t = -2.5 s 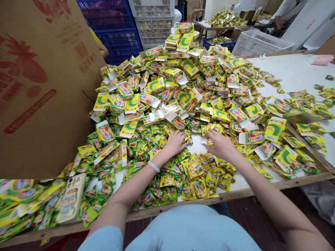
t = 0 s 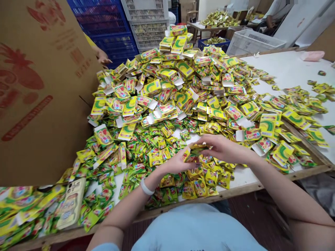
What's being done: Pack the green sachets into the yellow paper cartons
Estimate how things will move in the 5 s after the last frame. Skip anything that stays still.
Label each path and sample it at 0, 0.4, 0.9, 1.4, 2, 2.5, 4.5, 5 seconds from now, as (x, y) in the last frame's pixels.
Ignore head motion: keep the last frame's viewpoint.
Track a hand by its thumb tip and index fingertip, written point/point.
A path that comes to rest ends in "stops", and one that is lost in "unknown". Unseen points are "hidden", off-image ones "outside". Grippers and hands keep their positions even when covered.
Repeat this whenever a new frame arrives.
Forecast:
yellow paper carton: (191, 155) (192, 166) (193, 168) (233, 137) hidden hidden hidden hidden
yellow paper carton: hidden hidden hidden hidden hidden hidden (178, 141) (186, 159)
bunch of green sachets: (198, 147) (196, 158) hidden hidden hidden hidden hidden hidden
bunch of green and yellow sachets: hidden hidden hidden hidden (199, 140) (202, 142) (209, 134) (191, 154)
left hand: (201, 167)/(202, 154) (201, 182)/(197, 173) (202, 187)/(203, 173) (194, 157)/(192, 139) (176, 138)/(173, 148) (165, 139)/(165, 143) (190, 148)/(188, 145) (198, 171)/(197, 156)
right hand: (201, 151)/(195, 150) (201, 161)/(202, 162) (202, 166)/(202, 172) (240, 141)/(237, 142) (203, 139)/(201, 142) (197, 149)/(197, 144) (206, 138)/(206, 136) (198, 158)/(190, 158)

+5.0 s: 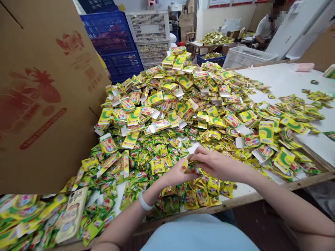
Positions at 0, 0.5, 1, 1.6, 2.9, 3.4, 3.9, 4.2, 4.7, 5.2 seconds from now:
yellow paper carton: (188, 166) (201, 170) hidden hidden hidden hidden hidden hidden hidden hidden
yellow paper carton: (152, 128) (152, 128) (152, 128) (152, 128) (155, 124) (179, 148) (189, 162) (196, 173) hidden hidden
bunch of green sachets: hidden hidden hidden (214, 158) (208, 152) (195, 151) (193, 157) (199, 171) hidden hidden
left hand: (200, 178)/(199, 163) (211, 187)/(209, 162) (185, 156)/(182, 150) (198, 178)/(192, 168) (161, 124)/(158, 126) (181, 144)/(182, 139) (201, 170)/(199, 162) (202, 188)/(201, 170) (183, 145)/(184, 142) (178, 142)/(178, 143)
right hand: (200, 165)/(192, 165) (213, 170)/(211, 174) (189, 149)/(185, 144) (214, 163)/(213, 163) (208, 154)/(204, 152) (196, 154)/(193, 152) (197, 160)/(190, 161) (205, 177)/(200, 180) (245, 136)/(248, 131) (192, 148)/(189, 151)

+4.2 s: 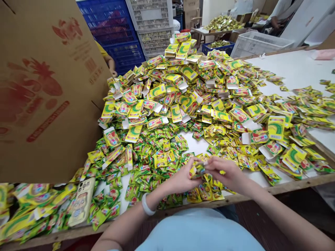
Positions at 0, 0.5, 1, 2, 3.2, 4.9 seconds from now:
yellow paper carton: (176, 113) (176, 113) (176, 113) (176, 113) (186, 138) hidden
bunch of green sachets: hidden hidden (191, 140) (202, 146) (224, 148) hidden
left hand: (204, 182)/(203, 164) (184, 139)/(186, 136) (179, 136)/(179, 137) (198, 146)/(198, 152) (191, 140)/(193, 135) unknown
right hand: (207, 172)/(202, 175) (251, 129)/(254, 124) (193, 143)/(191, 145) (205, 151)/(205, 154) (225, 148)/(224, 146) (252, 142)/(255, 132)

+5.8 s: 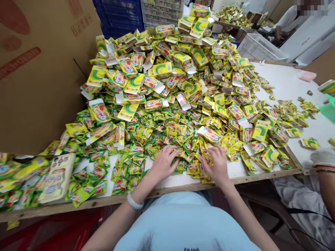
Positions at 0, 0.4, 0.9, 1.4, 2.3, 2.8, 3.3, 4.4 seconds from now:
yellow paper carton: (210, 135) (210, 135) (210, 135) (210, 135) (199, 143) (194, 153) (197, 166) (198, 184)
bunch of yellow sachets: hidden hidden (216, 152) (199, 154) (214, 161) (211, 165) (216, 155) (205, 176)
left hand: (178, 159)/(182, 151) (171, 154)/(176, 151) (191, 146)/(188, 148) (197, 152)/(195, 150) (194, 147)/(204, 137) (184, 149)/(186, 137) (208, 182)/(200, 174) (206, 201)/(200, 192)
right hand: (204, 155)/(206, 148) (202, 160)/(204, 153) (218, 156)/(214, 156) (203, 156)/(203, 156) (218, 158)/(214, 154) (207, 169)/(202, 166) (216, 161)/(215, 158) (208, 180)/(205, 184)

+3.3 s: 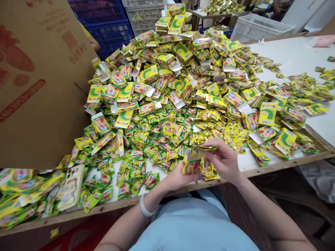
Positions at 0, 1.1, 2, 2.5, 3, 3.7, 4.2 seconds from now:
yellow paper carton: (192, 162) (195, 181) hidden hidden hidden hidden hidden
yellow paper carton: (149, 108) (149, 108) (149, 108) (149, 108) (149, 106) (190, 157) (192, 168)
bunch of yellow sachets: (206, 148) (201, 173) hidden hidden hidden hidden hidden
bunch of yellow-green sachets: hidden hidden hidden (190, 153) (206, 152) (200, 142) (199, 163)
left hand: (203, 178)/(197, 171) (205, 199)/(200, 191) (186, 157)/(191, 152) (186, 154)/(186, 163) (165, 113)/(161, 106) (201, 170)/(196, 151) (202, 182)/(198, 157)
right hand: (207, 154)/(205, 151) (205, 176)/(202, 181) (203, 160)/(206, 153) (195, 156)/(200, 159) (202, 154)/(202, 154) (200, 148)/(202, 144) (204, 166)/(201, 168)

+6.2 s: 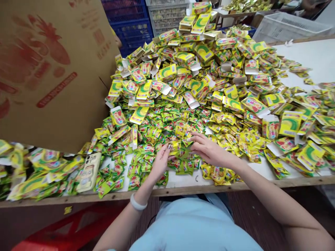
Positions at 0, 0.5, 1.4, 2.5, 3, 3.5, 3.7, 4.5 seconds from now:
yellow paper carton: (139, 114) (139, 114) (183, 146) (199, 170) (203, 174) (209, 179) (275, 139) hidden
bunch of green sachets: (181, 145) (197, 146) (203, 158) (208, 167) hidden hidden hidden hidden
left hand: (174, 146)/(175, 147) (172, 130)/(170, 124) (193, 155)/(199, 150) (205, 184)/(206, 159) (207, 191)/(210, 160) (217, 199)/(212, 163) (198, 172)/(198, 155) (184, 155)/(190, 149)
right hand: (193, 149)/(190, 153) (199, 149)/(196, 147) (206, 166)/(202, 163) (213, 169)/(215, 170) (212, 170)/(216, 175) unknown

